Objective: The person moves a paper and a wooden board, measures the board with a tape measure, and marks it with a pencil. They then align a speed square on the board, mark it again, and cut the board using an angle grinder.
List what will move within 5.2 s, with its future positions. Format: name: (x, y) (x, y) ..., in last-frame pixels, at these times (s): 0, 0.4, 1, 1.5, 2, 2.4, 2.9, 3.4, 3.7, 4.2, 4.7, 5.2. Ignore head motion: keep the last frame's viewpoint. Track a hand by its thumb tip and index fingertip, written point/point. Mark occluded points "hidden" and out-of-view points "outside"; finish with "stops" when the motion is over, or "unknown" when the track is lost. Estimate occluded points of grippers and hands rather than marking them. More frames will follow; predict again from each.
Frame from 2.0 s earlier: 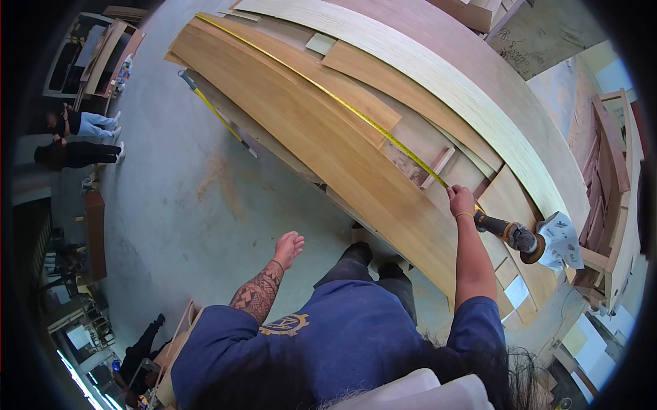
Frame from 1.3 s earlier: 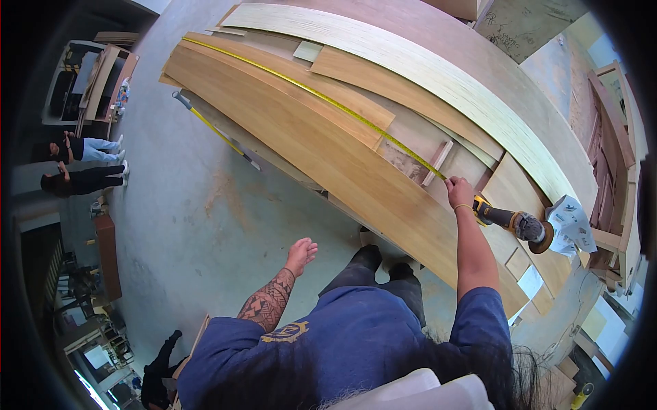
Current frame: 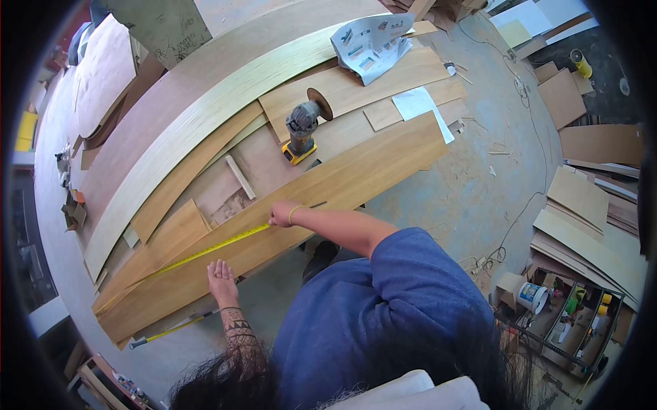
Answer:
yellow tape measure: (272, 223) (291, 228) (344, 215) (393, 157) (390, 158) (394, 170) (399, 171) (406, 171) (405, 169) (402, 170) (387, 177) (367, 194)
long wooden board: (265, 228) (265, 228) (265, 228) (311, 199) (306, 205) (301, 211) (297, 213) (294, 213) (289, 212) (288, 213) (223, 242) (223, 242)
left hand: (207, 265)/(214, 259) (221, 266)/(228, 262) (265, 259)/(267, 259) (324, 215)/(334, 217) (321, 216)/(333, 214) (317, 220)/(329, 216) (319, 218)/(328, 215) (319, 218)/(328, 214) (317, 212)/(325, 206) (322, 214)/(327, 211) (313, 227)/(315, 223) (294, 229)/(298, 230)
right hand: (270, 221)/(274, 219) (290, 226)/(294, 225) (343, 214)/(344, 212) (393, 155)/(392, 154) (390, 156)/(390, 155) (395, 170)/(394, 168) (399, 169)/(397, 167) (406, 168)/(404, 167) (405, 168)/(404, 166) (401, 167)/(401, 166) (385, 174)/(387, 173) (363, 195)/(365, 190)

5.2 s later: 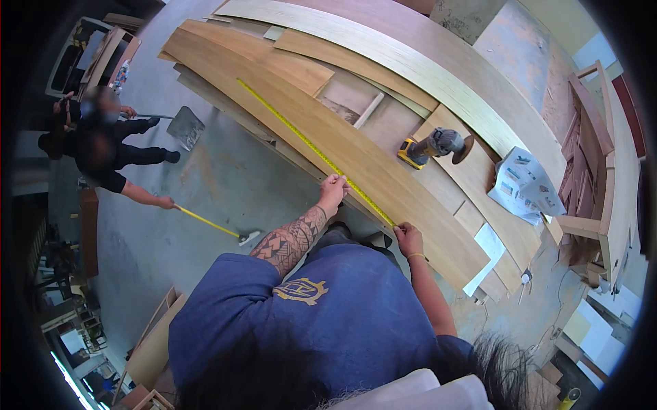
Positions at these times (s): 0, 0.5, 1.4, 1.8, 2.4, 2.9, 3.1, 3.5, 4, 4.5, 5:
yellow tape measure: (397, 229) (447, 297) (347, 173) (372, 190) (376, 199) (369, 195) (368, 191) (365, 187) (361, 178) (362, 174) (368, 173)
left hand: (343, 173)/(344, 176) (271, 115)/(272, 118) (301, 125)/(303, 130) (284, 101)/(286, 105) (263, 75)/(266, 78) (249, 70)/(252, 72) (246, 72)/(249, 74) (254, 82)/(255, 86) (257, 82)/(257, 85) (258, 80)/(260, 82) (266, 86)/(271, 90)
right hand: (396, 225)/(400, 227) (445, 292)/(447, 292) (343, 169)/(350, 175) (366, 186)/(373, 190) (371, 194)/(373, 199) (364, 189)/(366, 195) (364, 186)/(366, 191) (361, 181)/(364, 185) (356, 174)/(361, 178) (357, 171)/(362, 175) (362, 168)/(365, 172)

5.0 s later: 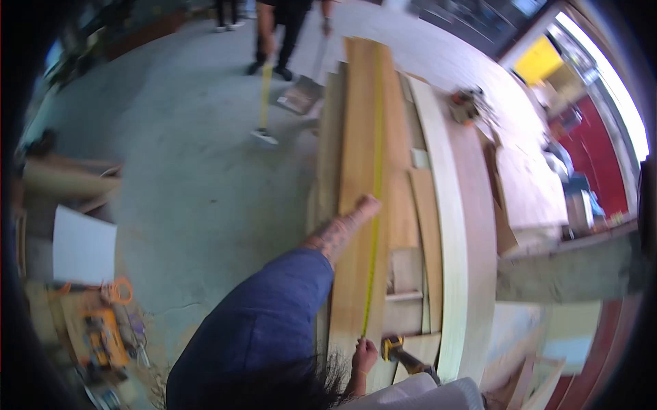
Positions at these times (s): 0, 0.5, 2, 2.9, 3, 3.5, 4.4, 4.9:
yellow tape measure: (362, 341) hidden (368, 378) stops
yellow pencil: hidden hidden (369, 318) (375, 249) (382, 254) (385, 261) (385, 261) (383, 248)
left hand: (379, 200)/(376, 206) (287, 301)/(284, 303) (374, 323)/(373, 318) (381, 256)/(381, 252) (385, 259)/(386, 255) (387, 264)/(388, 262) (387, 265)/(388, 263) (385, 254)/(384, 252)
right hand: (363, 335)/(360, 337) (370, 346)/(374, 349) (369, 377)/(369, 382) stops

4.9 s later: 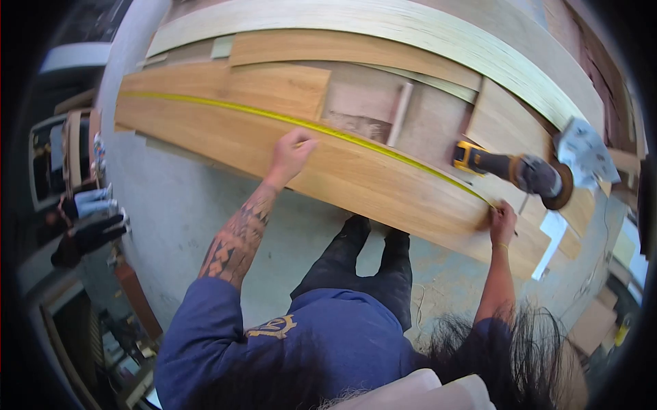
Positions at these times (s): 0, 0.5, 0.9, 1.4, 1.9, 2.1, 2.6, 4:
yellow tape measure: (496, 210) (414, 242) (385, 257) (438, 280) (473, 328) (490, 341) (480, 377) hidden
long wooden board: (334, 169) (334, 169) (334, 169) (334, 169) (366, 172) (366, 173) (376, 176) (350, 198)
left hand: (314, 141)/(312, 140) (308, 243)/(310, 241) (309, 251)/(313, 248) (320, 209)/(324, 210) (331, 184)/(340, 185) (326, 184)/(336, 184) (327, 180)/(327, 179) (334, 215)/(341, 211)
right hand: (495, 206)/(501, 203) (408, 247)/(412, 236) (382, 259)/(387, 253) (432, 284)/(439, 277) (464, 333)/(472, 330) (481, 345)/(488, 343) (495, 363)/(489, 365) (495, 184)/(497, 183)

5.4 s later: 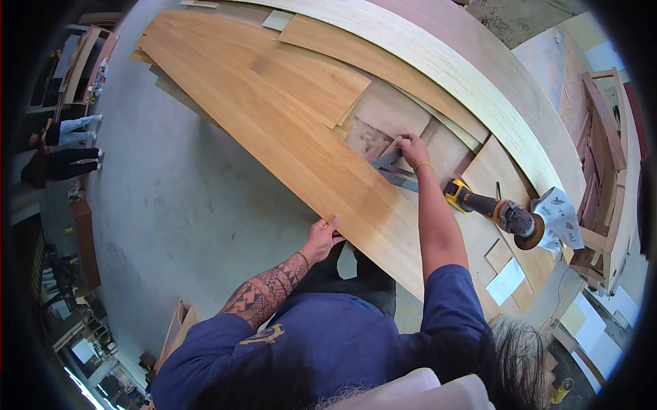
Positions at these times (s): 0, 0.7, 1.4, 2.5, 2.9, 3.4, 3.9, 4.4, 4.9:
long wooden board: (334, 184) (377, 182) (356, 163) stops
yellow pencil: (326, 223) (370, 225) (334, 207) (377, 174) (377, 173) (378, 173) (380, 172) (382, 171) (401, 170)
metal speed square: (395, 167) (420, 210) (398, 189) stops
left hand: (335, 214)/(342, 215) (378, 214)/(383, 217) (347, 199)/(349, 201) (384, 173)/(383, 166) (384, 173)/(382, 165) (385, 172)/(383, 164) (386, 171)/(384, 164) (388, 172)/(385, 164) (404, 172)/(404, 164)
right hand: (401, 138)/(402, 134) (438, 195)/(442, 190) (421, 175)/(423, 166) (424, 186)/(424, 177) stops

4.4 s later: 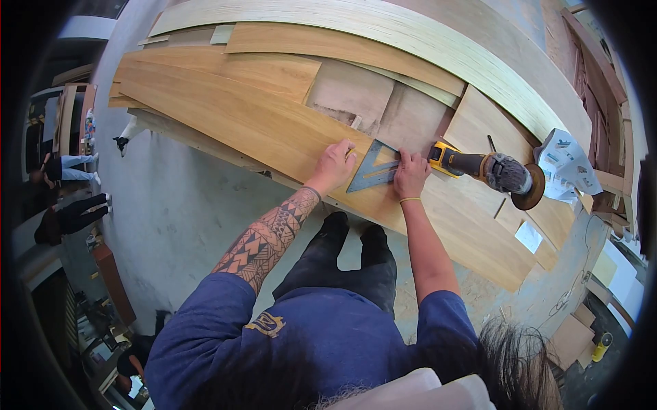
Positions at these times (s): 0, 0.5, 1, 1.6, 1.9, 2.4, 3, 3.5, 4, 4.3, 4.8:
yellow pencil: (348, 152) (369, 146) (365, 152) (361, 160) (307, 201) hidden hidden hidden (334, 191) (341, 186) (345, 187)
metal speed square: (374, 168) (376, 169) (376, 169) (376, 170) (374, 170) (355, 222) (361, 201) (367, 193) stops
left hand: (354, 151)/(351, 144) (373, 147)/(371, 139) (340, 200)/(340, 197) (362, 160)/(362, 150) (314, 199)/(313, 192) (309, 222)/(312, 222) (320, 208)/(324, 206) (328, 197)/(332, 192) (338, 192)/(334, 183) (343, 187)/(341, 177) (347, 191)/(347, 180)
right hand: (401, 157)/(400, 147) (402, 159)/(400, 149) (401, 159)/(400, 148) (402, 160)/(401, 151) (403, 157)/(401, 147) (371, 214)/(361, 231) (379, 219)/(384, 219) (383, 213)/(386, 216) stops

